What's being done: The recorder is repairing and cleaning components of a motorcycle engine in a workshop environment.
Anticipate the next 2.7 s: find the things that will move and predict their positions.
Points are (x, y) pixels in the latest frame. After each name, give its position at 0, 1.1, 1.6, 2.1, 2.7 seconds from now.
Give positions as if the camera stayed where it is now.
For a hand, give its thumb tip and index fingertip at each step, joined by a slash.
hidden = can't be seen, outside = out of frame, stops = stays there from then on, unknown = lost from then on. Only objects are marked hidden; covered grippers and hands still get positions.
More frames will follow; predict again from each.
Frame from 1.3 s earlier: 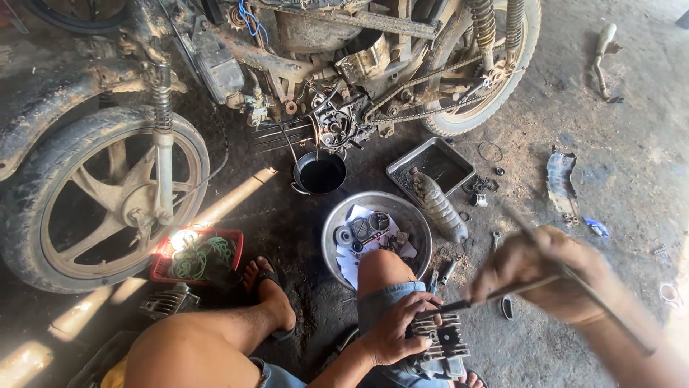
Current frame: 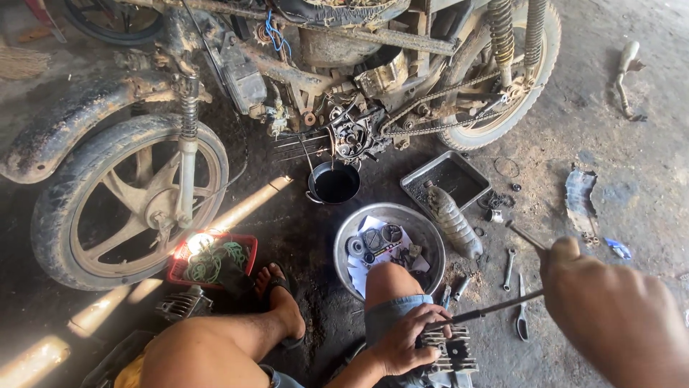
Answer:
T-handle socket wrench: (506, 304) (485, 295) (468, 306) (511, 302) (544, 338)
left hand: (437, 355)/(443, 336) (435, 354)/(443, 335) (433, 359)/(450, 334) outside/(444, 315) (446, 380)/(444, 318)
right hand: (548, 269)/(550, 260) (518, 275)/(515, 262) (463, 260)/(487, 258) (536, 264)/(554, 276) (606, 312)/(596, 322)

